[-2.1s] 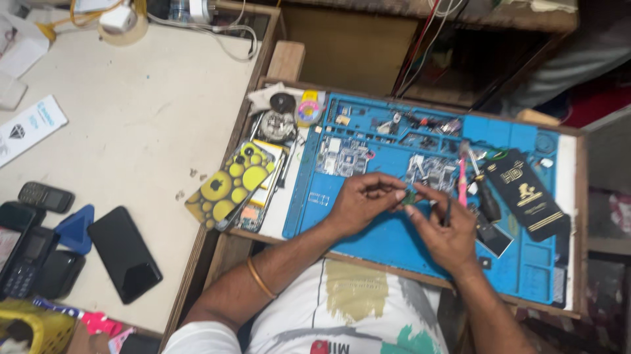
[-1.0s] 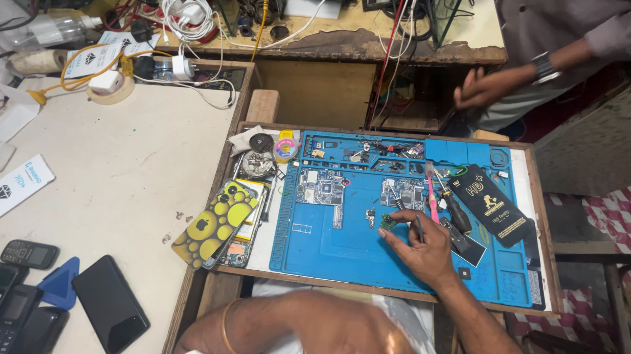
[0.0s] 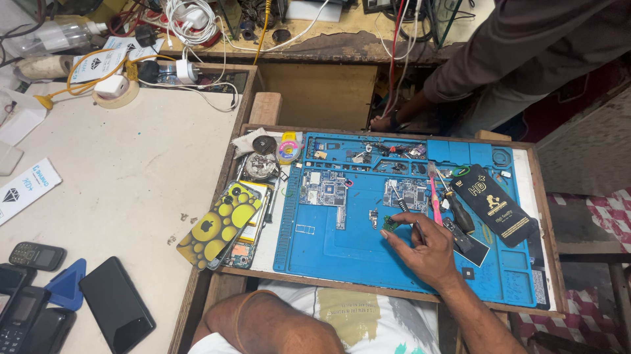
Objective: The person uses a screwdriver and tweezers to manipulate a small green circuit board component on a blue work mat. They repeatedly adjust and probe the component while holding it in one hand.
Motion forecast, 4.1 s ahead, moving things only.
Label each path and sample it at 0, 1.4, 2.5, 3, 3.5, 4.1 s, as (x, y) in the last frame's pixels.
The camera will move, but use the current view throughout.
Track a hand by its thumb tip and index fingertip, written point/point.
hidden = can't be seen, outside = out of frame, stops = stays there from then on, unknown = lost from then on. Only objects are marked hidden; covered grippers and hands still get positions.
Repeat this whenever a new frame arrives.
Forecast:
small green circuit board: (390, 224) (410, 217) (401, 216) (391, 202) stops
metal tweezers: (421, 234) (455, 234) (445, 239) (447, 238) (454, 237) (440, 234)
left hand: outside (399, 227)/(404, 204) (398, 223)/(399, 217) (386, 209)/(390, 200) (390, 215)/(393, 195) (393, 222)/(394, 199)
right hand: (387, 236)/(396, 218) (412, 229)/(422, 212) (408, 236)/(418, 216) (453, 223)/(423, 240) (467, 223)/(430, 233) (425, 224)/(421, 217)

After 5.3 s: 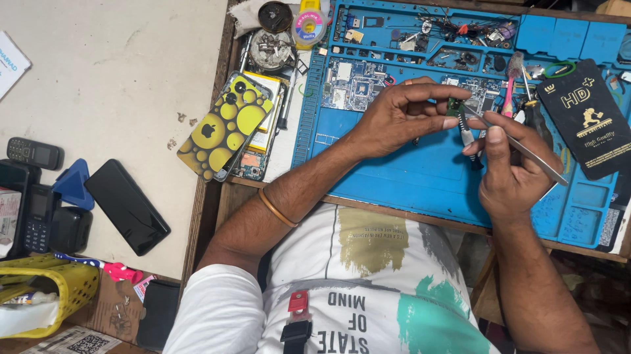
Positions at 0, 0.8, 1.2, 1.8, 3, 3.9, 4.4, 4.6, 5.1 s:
small green circuit board: (455, 106) (453, 115) (450, 104) (448, 108) (451, 128) (453, 133) (452, 118) stops
metal tweezers: (516, 145) (522, 150) (527, 150) (518, 153) (527, 158) (527, 161) (532, 159) (525, 161) (522, 159)
left hand: (451, 127)/(466, 94) (445, 133)/(463, 104) (441, 122)/(457, 93) (441, 124)/(454, 95) (443, 143)/(461, 118) (441, 149)/(461, 123) (441, 138)/(461, 107) stops
right hand: (494, 130)/(488, 120) (490, 128)/(485, 122) (504, 134)/(492, 123) (491, 135)/(480, 127) (469, 141)/(472, 136) (468, 151)/(471, 147) (498, 140)/(495, 134) (491, 139)/(487, 133) (486, 138)/(483, 133)

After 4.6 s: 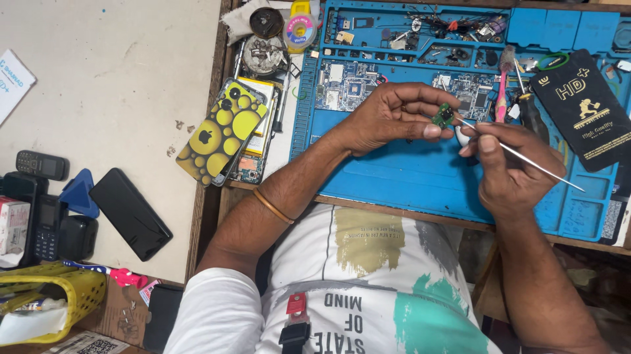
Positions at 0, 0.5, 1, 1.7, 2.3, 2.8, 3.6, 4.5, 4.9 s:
small green circuit board: (444, 116) (443, 118) (444, 119) (444, 110) (439, 112) (442, 116) (441, 122) (438, 127) (436, 129)
metal tweezers: (520, 155) (517, 153) (503, 162) (493, 161) (516, 159) (503, 158) (502, 161) (512, 143) (517, 153)
left hand: (433, 134)/(452, 102) (432, 136)/(450, 105) (432, 133)/(450, 109) (430, 122)/(450, 96) (430, 120)/(451, 99) (431, 120)/(452, 106) (430, 130)/(450, 112) (431, 144)/(447, 115) (429, 147)/(444, 118)
right hand: (485, 134)/(481, 128) (479, 133)/(477, 129) (459, 137)/(463, 128) (459, 134)/(463, 127) (481, 136)/(475, 124) (472, 134)/(469, 120) (468, 136)/(466, 123) (475, 135)/(473, 129) (477, 137)/(478, 134)

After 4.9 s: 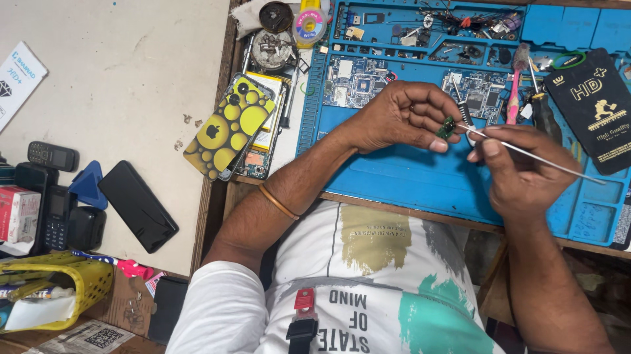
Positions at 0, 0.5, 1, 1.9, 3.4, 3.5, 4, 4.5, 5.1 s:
small green circuit board: (447, 128) (443, 129) (443, 131) (460, 123) (454, 106) (454, 106) (457, 111) (459, 107) (447, 93)
metal tweezers: (530, 154) (505, 168) (503, 169) (538, 137) (507, 159) (505, 159) (508, 163) (501, 163) (484, 167)
left hand: (438, 146)/(454, 118) (435, 150)/(446, 122) (434, 149)/(447, 123) (441, 143)/(458, 110) (444, 115)/(433, 108) (446, 115)/(434, 109) (443, 125)/(437, 117) (450, 116)/(458, 98) (438, 101)/(446, 81)
right hand: (489, 137)/(490, 134) (467, 150)/(467, 145) (466, 152)/(467, 147) (507, 131)/(499, 132) (477, 132)/(482, 121) (476, 131)/(482, 120) (478, 134)/(482, 129) (473, 129)/(480, 120) (462, 131)/(466, 127)

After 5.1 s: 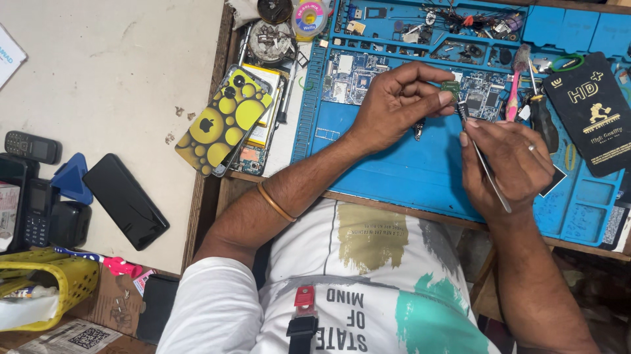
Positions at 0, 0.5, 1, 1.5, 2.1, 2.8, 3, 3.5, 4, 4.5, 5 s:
small green circuit board: (450, 89) (451, 94) (457, 97) (459, 101) (463, 109) (458, 104) (440, 87) (446, 86) (447, 88) (459, 97) (462, 90)
metal tweezers: (486, 165) (481, 160) (487, 156) (492, 156) (506, 166) (479, 163) (475, 170) (483, 161) (483, 162) (490, 160) (501, 149)
left hand: (440, 98)/(449, 78) (445, 104)/(448, 92) (449, 109)/(455, 95) (453, 117)/(464, 94) (457, 121)/(466, 106) (455, 114)/(451, 106) (447, 98)/(436, 99) (443, 98)/(449, 78) (445, 101)/(449, 84) (451, 106)/(457, 91) (457, 101)/(459, 86)
right hand: (465, 129)/(470, 125) (462, 129)/(467, 125) (466, 124)/(471, 117) (470, 122)/(479, 117) (476, 130)/(490, 130) (463, 132)/(472, 135) (454, 140)/(463, 139) (462, 125)/(472, 127) (463, 128)/(473, 131) (471, 130)/(480, 124) (474, 119)/(482, 104)

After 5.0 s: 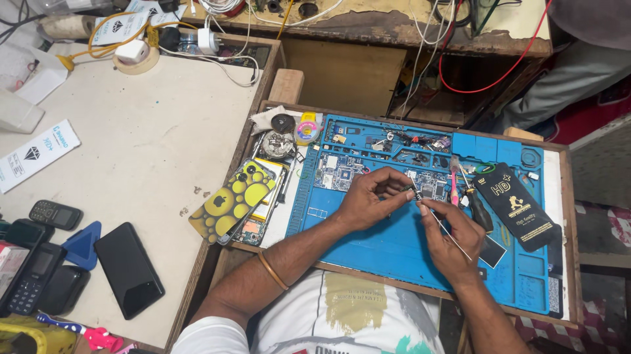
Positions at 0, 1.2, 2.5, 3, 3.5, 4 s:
small green circuit board: (412, 189) (380, 147) (416, 203) (420, 207) (421, 211) (418, 218)
metal tweezers: (446, 232) (422, 217) (461, 234) (474, 241) stops
left hand: (409, 196)/(410, 186) (376, 157)/(378, 137) (404, 204)/(409, 197) (406, 200)/(414, 186) (413, 223)/(423, 199) (413, 230)/(420, 206)
right hand: (423, 209)/(427, 199) (404, 221)/(410, 225) (432, 210)/(427, 202) (429, 214)/(428, 214) (430, 216)/(430, 217) (432, 216)/(427, 223)

